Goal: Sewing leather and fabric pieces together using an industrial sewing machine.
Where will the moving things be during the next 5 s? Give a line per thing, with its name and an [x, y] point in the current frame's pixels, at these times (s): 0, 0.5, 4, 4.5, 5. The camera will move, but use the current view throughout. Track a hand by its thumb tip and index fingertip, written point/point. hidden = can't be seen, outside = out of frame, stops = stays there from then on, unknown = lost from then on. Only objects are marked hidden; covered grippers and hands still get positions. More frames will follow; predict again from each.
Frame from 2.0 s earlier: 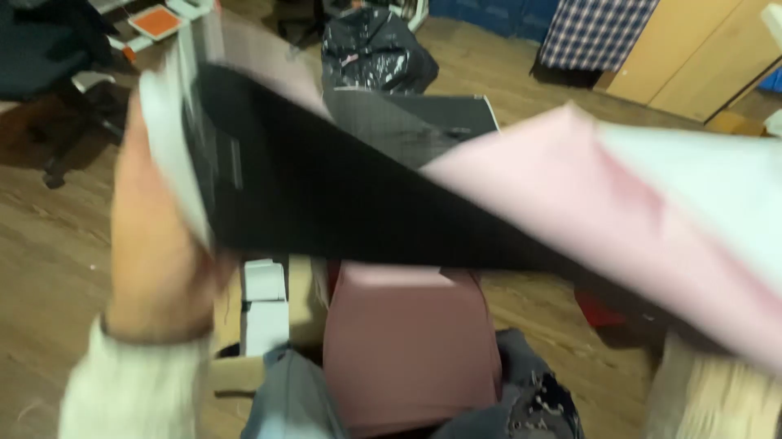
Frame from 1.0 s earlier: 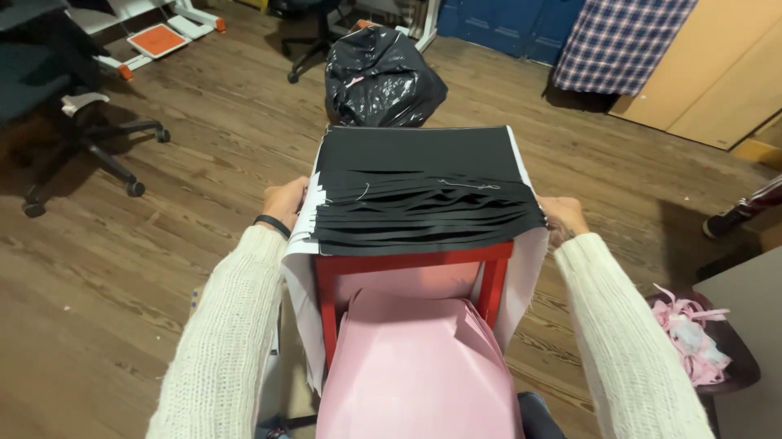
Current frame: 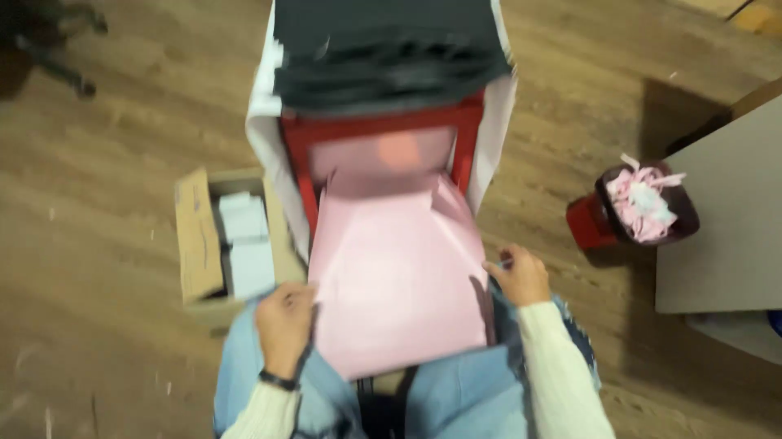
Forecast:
pink square fabric sheet: [397, 271] [396, 251] outside outside outside
left hand: [307, 289]/[306, 295] [329, 347]/[323, 348] unknown
right hand: [486, 266]/[502, 255] [472, 273]/[490, 265] unknown

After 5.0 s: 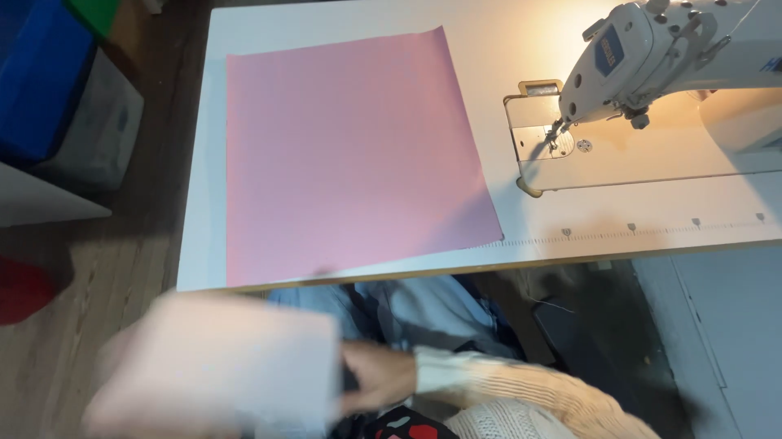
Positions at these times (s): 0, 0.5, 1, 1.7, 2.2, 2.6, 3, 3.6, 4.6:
pink square fabric sheet: [352, 156] [352, 156] [328, 195] [261, 103] [367, 207] [347, 216] [372, 124] [343, 164] [353, 159]
long black and white strip with eyelets: [287, 396] [326, 364] [387, 431] [387, 402] stops
right hand: [367, 387]/[320, 321] [609, 313]/[609, 286] [607, 332]/[624, 308] [590, 281]/[594, 270] [515, 329]/[515, 304] [572, 212]/[550, 199] [436, 202]/[414, 168] [455, 203]/[430, 195] [471, 210]/[462, 166]

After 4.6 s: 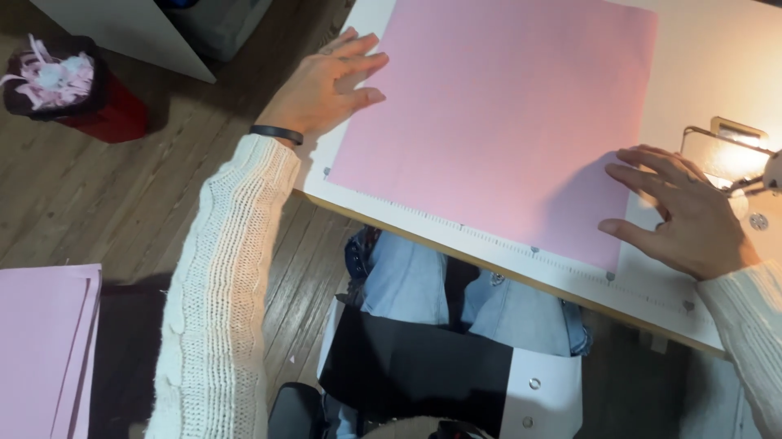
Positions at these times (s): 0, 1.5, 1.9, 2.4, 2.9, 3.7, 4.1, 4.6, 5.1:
pink square fabric sheet: [499, 116] [513, 107] [513, 107] [513, 107] [513, 107] [513, 107] [513, 107] [505, 136] [465, 204]
long black and white strip with eyelets: [418, 372] [418, 372] [436, 393] outside outside [474, 373] [499, 291] [578, 321] [603, 370]
left hand: [382, 98]/[382, 59] [326, 78]/[338, 70] [376, 308]/[371, 311] outside [492, 387]/[476, 363] outside outside [621, 69]/[641, 48] [570, 163]/[606, 123]
right hand: [604, 227]/[618, 172] [696, 269]/[719, 238] [575, 414]/[588, 370] outside outside/[571, 390] [546, 413]/[542, 417] [569, 289]/[608, 263] [646, 298]/[683, 279] [657, 355]/[686, 365]

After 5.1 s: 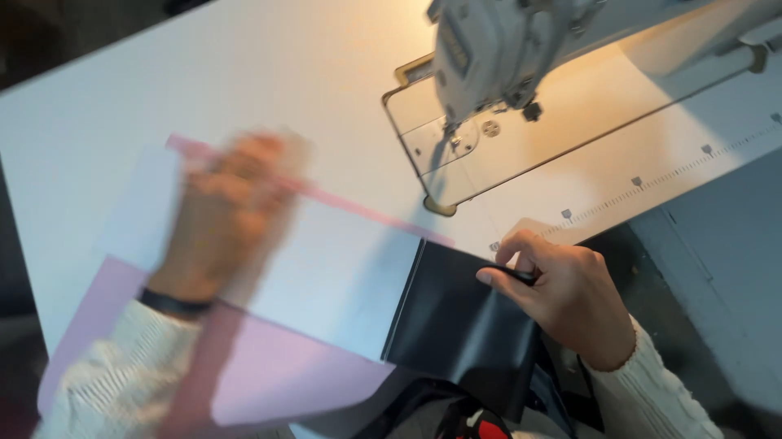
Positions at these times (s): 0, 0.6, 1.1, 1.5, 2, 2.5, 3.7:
pink square fabric sheet: [232, 323] [232, 305] [244, 281] [255, 277] [255, 280] [257, 283] [263, 350]
long black and white strip with eyelets: [462, 323] [486, 332] [495, 334] [475, 344] [469, 341] [471, 348] [500, 329]
left hand: [297, 192]/[288, 138] [430, 268]/[440, 205] [446, 251]/[448, 244] [449, 259]/[454, 256] [458, 270]/[463, 266] [472, 279]/[464, 279] [208, 207]/[219, 178]
right hand: [488, 274]/[508, 267] [519, 292]/[536, 278] [534, 289]/[552, 261] [474, 279]/[476, 265] [471, 289]/[481, 277] [478, 288]/[476, 280] [519, 286]/[516, 278]

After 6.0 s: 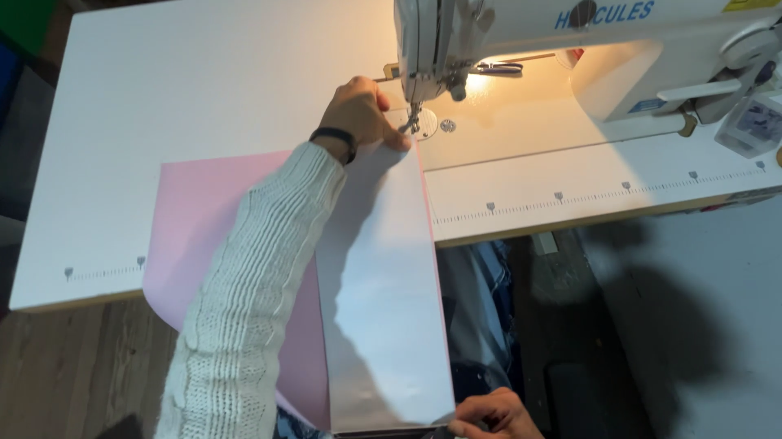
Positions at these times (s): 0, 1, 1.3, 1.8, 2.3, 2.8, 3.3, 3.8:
pink square fabric sheet: [293, 280] [305, 263] [308, 265] [309, 262] [309, 261] [298, 258] [296, 256] [293, 251]
long black and white strip with eyelets: [391, 409] [409, 397] [412, 400] [413, 399] [413, 403] [397, 408] [388, 407] [389, 411]
left hand: [409, 144]/[388, 111] [410, 128]/[382, 88] [411, 133]/[384, 94] [410, 130]/[386, 88] [410, 129]/[388, 88] [413, 132]/[397, 90] [403, 123]/[393, 88] [407, 124]/[395, 90]
right hand: [454, 427]/[452, 430] [475, 408]/[473, 409] [479, 404]/[478, 409] [483, 400]/[481, 403] [483, 403]/[480, 405] [463, 408]/[457, 409] [448, 401]/[446, 406] [451, 400]/[448, 405]

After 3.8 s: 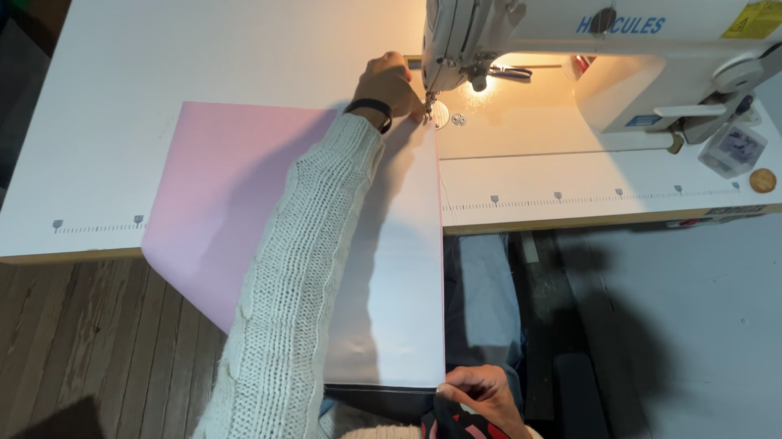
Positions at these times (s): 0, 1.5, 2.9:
pink square fabric sheet: [296, 232] [302, 225] [296, 210]
long black and white strip with eyelets: [381, 398] [393, 387] [394, 375]
left hand: [418, 118]/[409, 84] [413, 109]/[402, 73] [412, 95]/[398, 69]
right hand: [441, 391]/[439, 395] [454, 373]/[451, 381] [453, 357]/[444, 355]

